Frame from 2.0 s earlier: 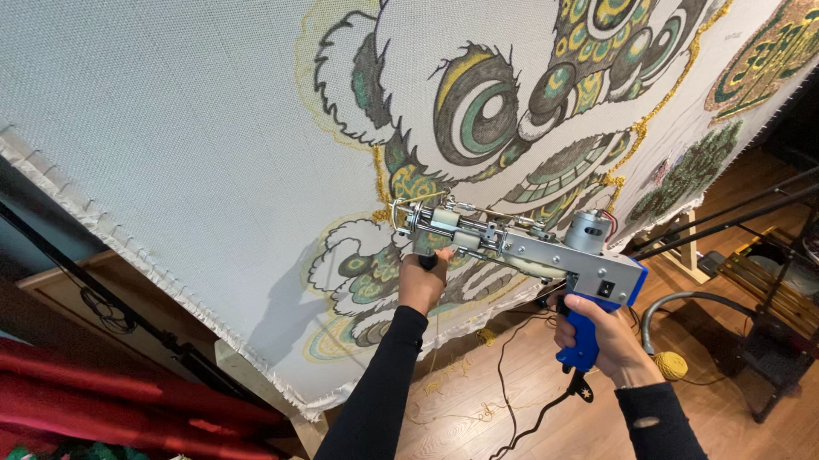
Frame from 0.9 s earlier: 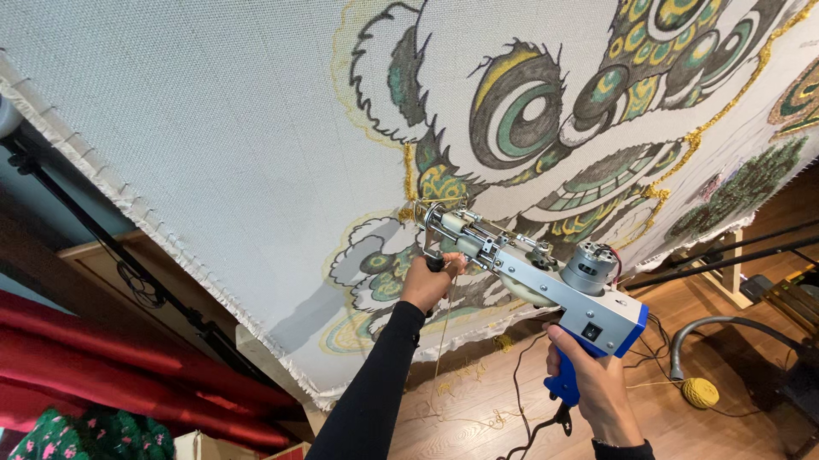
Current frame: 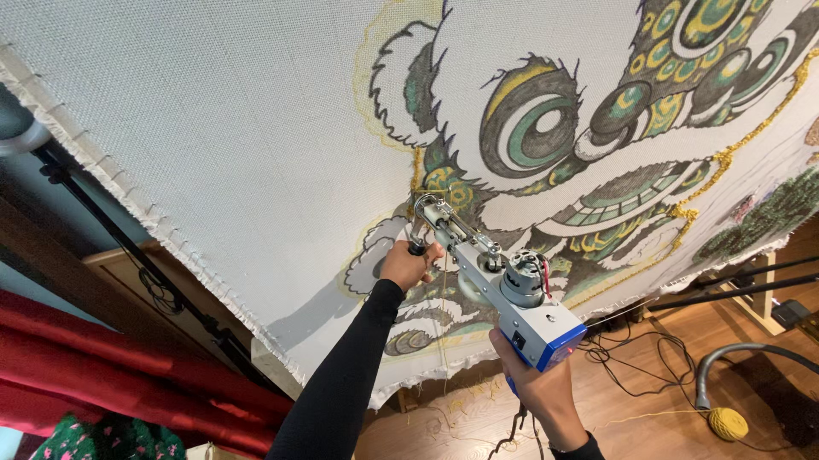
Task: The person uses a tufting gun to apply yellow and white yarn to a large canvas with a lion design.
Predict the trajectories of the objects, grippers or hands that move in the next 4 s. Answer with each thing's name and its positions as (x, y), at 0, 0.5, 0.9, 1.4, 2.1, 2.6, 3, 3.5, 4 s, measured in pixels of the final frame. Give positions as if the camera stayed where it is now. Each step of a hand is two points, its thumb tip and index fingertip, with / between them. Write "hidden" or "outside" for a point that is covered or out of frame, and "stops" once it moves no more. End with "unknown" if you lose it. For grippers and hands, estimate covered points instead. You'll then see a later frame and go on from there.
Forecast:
silver and blue tufting gun: (499, 294) (498, 287) (501, 282) (505, 279) (507, 263) (508, 258) (511, 253) (516, 250) (545, 267)
left hand: (443, 245)/(431, 265) (438, 237)/(435, 252) (438, 234)/(430, 252) (440, 226)/(435, 239) (443, 214)/(428, 234) (443, 209)/(434, 228) (442, 204)/(439, 220) (442, 194)/(443, 208) (470, 221)/(458, 224)
right hand: (496, 336)/(500, 341) (493, 328)/(499, 344) (491, 324)/(495, 336) (492, 318)/(499, 334) (496, 305)/(501, 312) (499, 304)/(507, 315) (500, 299)/(507, 313) (502, 295)/(506, 306) (535, 318)/(538, 321)

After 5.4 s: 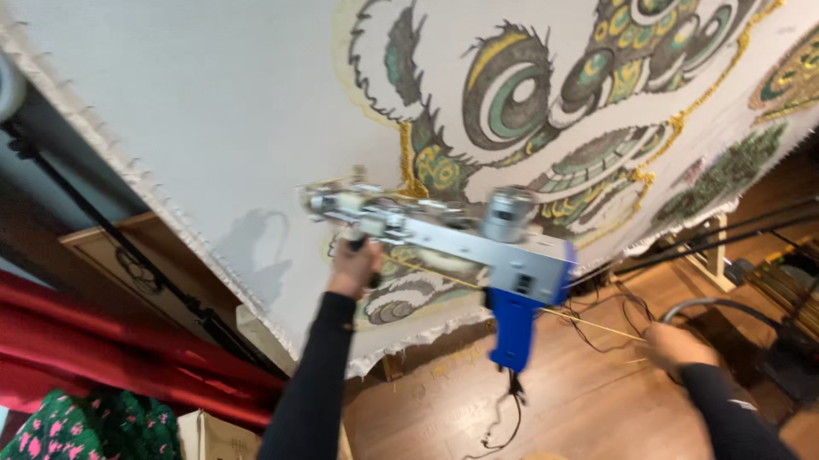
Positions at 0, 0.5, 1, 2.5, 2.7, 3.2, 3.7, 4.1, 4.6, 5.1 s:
silver and blue tufting gun: (467, 249) (448, 270) (413, 299) (532, 231) (543, 238) (557, 262) (538, 261) (536, 258) (490, 249) (480, 247)
yellow yarn strand: (563, 316) (552, 253) (528, 123) (446, 347) (446, 347) (446, 347) (446, 347) (446, 347) (446, 347) hidden
left hand: (377, 240)/(374, 249) (376, 259)/(372, 259) (344, 279)/(344, 265) (437, 238)/(441, 240) (450, 239)/(443, 243) (473, 240)/(461, 240) (460, 243)/(454, 246) (457, 239)/(448, 244) (425, 226)/(410, 238) (405, 208)/(389, 216)
right hand: (639, 349)/(646, 344) (654, 145)/(626, 163) (560, 24)/(502, 34) (567, 265)/(546, 280) (577, 277)/(564, 288) (571, 300)/(558, 305) (552, 298)/(539, 305) (549, 295)/(537, 300) (495, 287)/(499, 288) (480, 281)/(487, 276)

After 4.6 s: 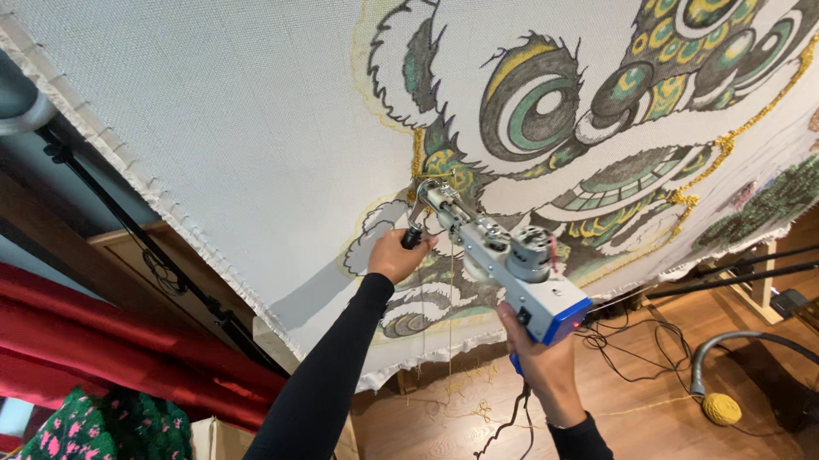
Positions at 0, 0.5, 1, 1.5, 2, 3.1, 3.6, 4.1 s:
silver and blue tufting gun: (502, 268) (491, 266) (496, 261) (497, 258) (501, 245) (500, 238) (505, 234) (508, 232)
left hand: (435, 240)/(421, 252) (416, 221)/(401, 228) (418, 215)/(402, 221) (419, 208)/(402, 216) (420, 203)/(402, 214) (414, 191)/(396, 196) (414, 186)/(398, 189) (415, 181)/(398, 187)
right hand: (503, 310)/(508, 311) (487, 303)/(495, 298) (489, 297)/(497, 294) (490, 295)/(498, 292) (493, 288)/(499, 293) (492, 280)/(498, 289) (495, 277)/(499, 288) (499, 272)/(503, 284)

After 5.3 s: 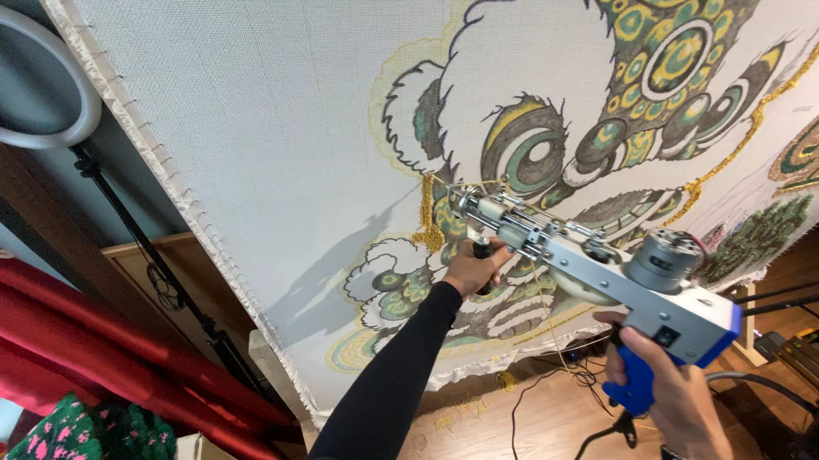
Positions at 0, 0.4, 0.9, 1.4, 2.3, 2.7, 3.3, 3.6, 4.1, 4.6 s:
silver and blue tufting gun: (601, 279) (623, 295) (613, 292) (480, 290) (389, 377) (409, 360) (534, 307) (563, 319) (558, 322) (553, 318)
yellow yarn strand: (553, 335) (553, 335) (576, 371) (598, 394) (446, 118) (449, 190) (452, 300) (454, 355) stops
left hand: (510, 253)/(508, 253) (527, 272)/(526, 269) (509, 285)/(516, 288) (408, 297)/(404, 297) (329, 358)/(329, 363) (344, 347)/(340, 344) (443, 294)/(442, 299) (475, 299)/(472, 306) (466, 305)/(472, 309) (469, 297)/(465, 308)
right hand: (624, 333)/(605, 323) (657, 346)/(636, 342) (660, 350)/(604, 310) (687, 440)/(700, 440) (435, 81)/(407, 93) (481, 320)/(458, 288) (556, 344)/(547, 354) (582, 356)/(572, 361) (573, 359)/(563, 363) (567, 350)/(557, 353)

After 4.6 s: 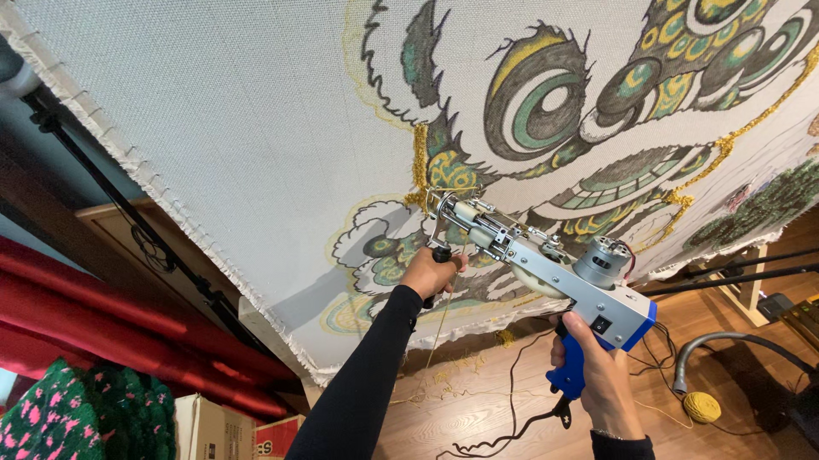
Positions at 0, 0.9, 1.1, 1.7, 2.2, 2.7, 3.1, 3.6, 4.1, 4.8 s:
silver and blue tufting gun: (555, 281) (483, 275) (487, 275) (490, 267) (489, 260) (489, 256) (492, 250) (493, 247) (495, 243) (505, 234)
left hand: (465, 257)/(461, 268) (416, 224)/(393, 226) (410, 221)/(390, 221) (414, 213)/(390, 216) (413, 204)/(388, 208) (411, 198)/(387, 203) (414, 193)/(390, 198) (415, 189)/(386, 200) (417, 184)/(389, 196) (417, 177)/(390, 187)
right hand: (569, 316)/(558, 319) (476, 315)/(488, 308) (475, 313)/(478, 317) (477, 305)/(483, 317) (478, 296)/(485, 293) (477, 296)/(487, 295) (485, 291)/(494, 287) (485, 290)/(496, 284) (487, 285)/(500, 278) (493, 276)/(496, 297)

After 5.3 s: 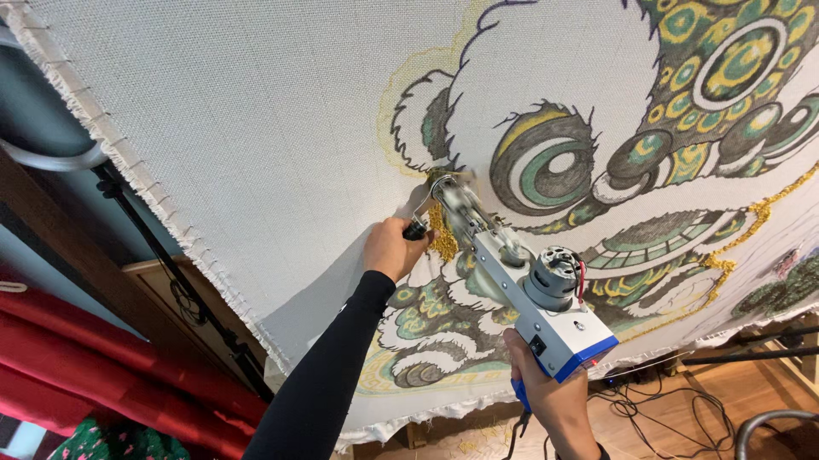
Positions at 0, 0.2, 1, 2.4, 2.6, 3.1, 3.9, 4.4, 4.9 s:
silver and blue tufting gun: (522, 291) (524, 289) (583, 298) (568, 353) (565, 354) (597, 378) (567, 364) (555, 351) (513, 334)
left hand: (437, 233)/(414, 236) (436, 234)/(413, 240) (499, 265)/(498, 261) (495, 323)/(492, 326) (493, 325)/(489, 328) (448, 274)/(460, 276) (499, 326)/(489, 324) (492, 316)/(489, 315) (457, 284)/(451, 293)
right hand: (510, 332)/(512, 350) (512, 332)/(515, 354) (594, 365)/(582, 352) (583, 410)/(564, 402) (580, 410)/(561, 401) (608, 432)/(587, 418) (579, 416)/(562, 407) (567, 403)/(556, 398) (510, 381)/(518, 372)

